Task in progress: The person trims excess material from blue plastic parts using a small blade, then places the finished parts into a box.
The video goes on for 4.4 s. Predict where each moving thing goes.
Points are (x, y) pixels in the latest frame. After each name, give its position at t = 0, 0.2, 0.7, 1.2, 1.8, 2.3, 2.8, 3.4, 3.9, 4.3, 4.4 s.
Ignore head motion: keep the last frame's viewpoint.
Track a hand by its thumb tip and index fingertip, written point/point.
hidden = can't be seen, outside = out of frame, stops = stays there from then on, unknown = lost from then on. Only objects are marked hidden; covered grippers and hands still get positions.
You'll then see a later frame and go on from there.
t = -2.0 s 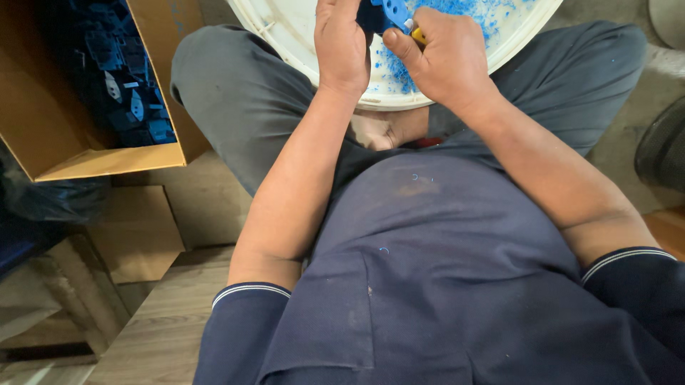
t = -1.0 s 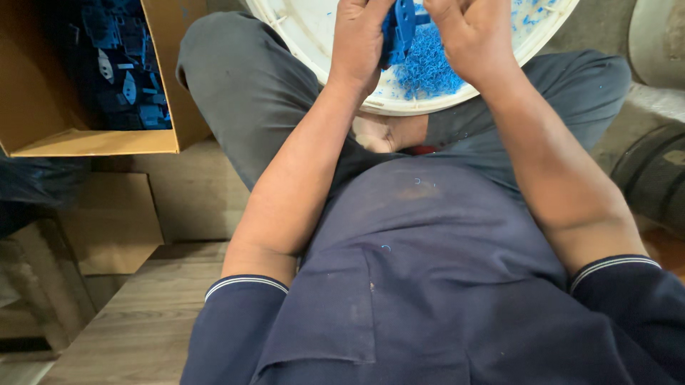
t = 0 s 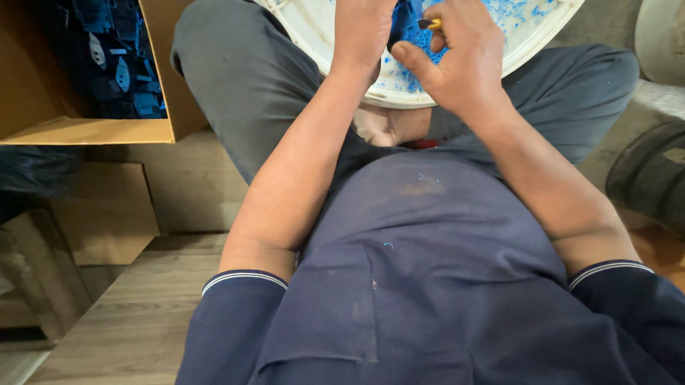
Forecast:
blue plastic part: (405, 21) (404, 24) (404, 24) (405, 26) (407, 20) (406, 25) (409, 36) (414, 27) (418, 24) (404, 37) (404, 38)
yellow-handled blade: (430, 24) (430, 26) (432, 25) (432, 28) (429, 22) (427, 25) (425, 49) (429, 40) (453, 22) (432, 28) (430, 31)
left hand: outside outside outside/(398, 1) outside/(397, 2) outside/(398, 4) outside/(398, 4) (412, 1)/(404, 13) outside/(407, 3) outside outside/(394, 8) outside/(394, 11)
right hand: (397, 56)/(430, 30) (398, 53)/(432, 35) (398, 55)/(433, 35) (397, 54)/(433, 34) (401, 51)/(429, 24) (399, 66)/(431, 34) (397, 72)/(441, 57) (391, 63)/(433, 47) (424, 29)/(443, 33) (392, 76)/(424, 35) (391, 79)/(425, 37)

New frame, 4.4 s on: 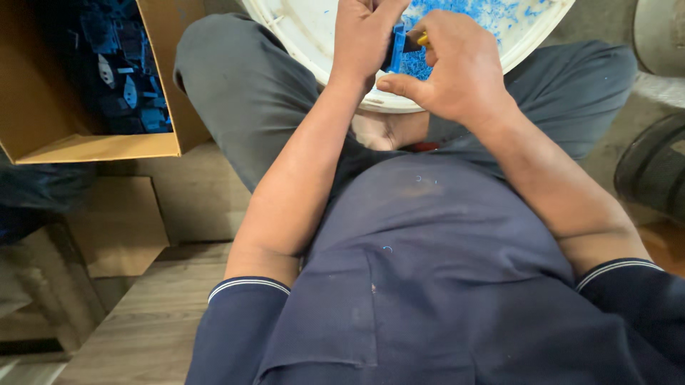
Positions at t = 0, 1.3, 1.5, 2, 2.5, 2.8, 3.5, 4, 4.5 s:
yellow-handled blade: (423, 40) (420, 49) (419, 53) (420, 46) (418, 45) (417, 50) (418, 55) (412, 65) (447, 31)
left hand: outside/(387, 21) (398, 10)/(395, 25) (396, 10)/(391, 25) (395, 10)/(392, 26) (395, 9)/(393, 25) (396, 11)/(394, 25) (393, 14)/(391, 28) (390, 15)/(388, 29) (389, 1)/(392, 24)
right hand: (386, 88)/(418, 46) (385, 82)/(424, 57) (385, 81)/(425, 62) (386, 81)/(425, 54) (384, 79)/(423, 55) (384, 78)/(425, 61) (385, 77)/(427, 67) (383, 76)/(425, 74) (422, 35)/(429, 42)

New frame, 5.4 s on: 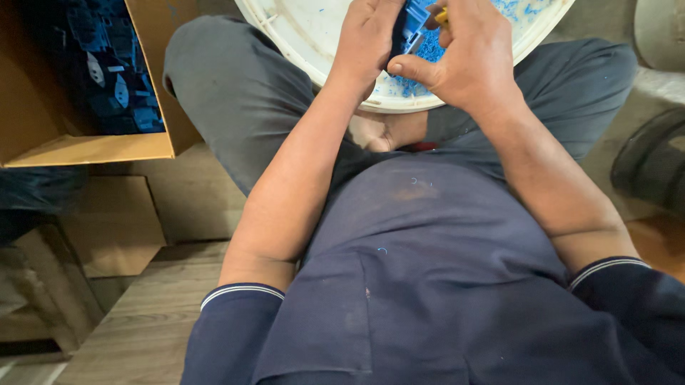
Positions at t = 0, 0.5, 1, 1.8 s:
yellow-handled blade: (440, 17) (436, 25) (426, 33) (429, 40)
right hand: (395, 74)/(439, 18) (388, 74)/(435, 26) (390, 71)/(431, 35) (404, 50)/(439, 60)

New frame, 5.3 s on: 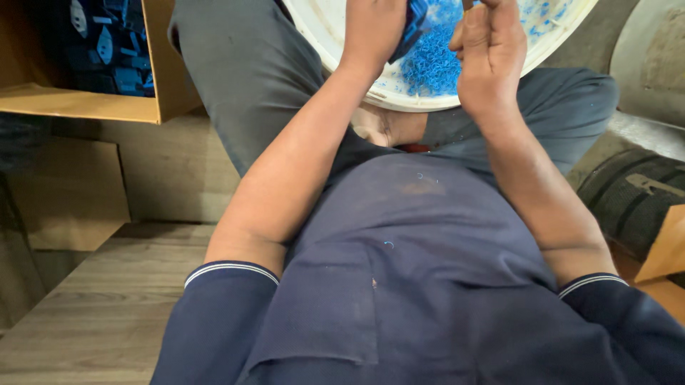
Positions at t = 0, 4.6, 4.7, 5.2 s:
right hand: (475, 11)/(462, 2) (409, 47)/(438, 60) (410, 55)/(435, 44) (406, 62)/(436, 44)

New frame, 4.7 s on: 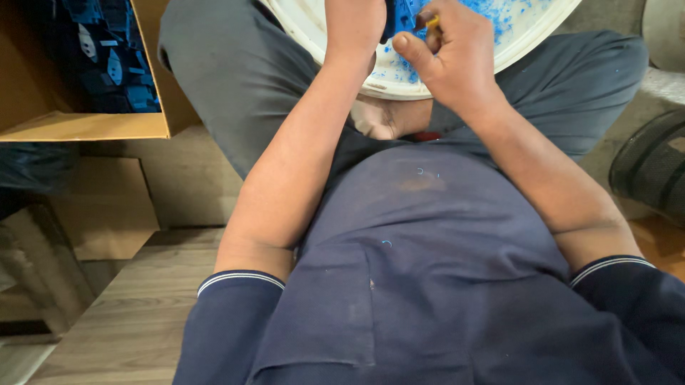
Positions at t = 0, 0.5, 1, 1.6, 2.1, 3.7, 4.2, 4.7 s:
yellow-handled blade: (431, 22) (425, 21) (425, 20) (429, 29) (425, 21) (440, 22) (433, 34) (440, 40)
right hand: (396, 45)/(424, 29) (393, 52)/(425, 29) (395, 50)/(424, 27) (395, 57)/(423, 33) (395, 52)/(423, 24) (403, 52)/(435, 27) (407, 57)/(438, 42) (414, 61)/(440, 52)

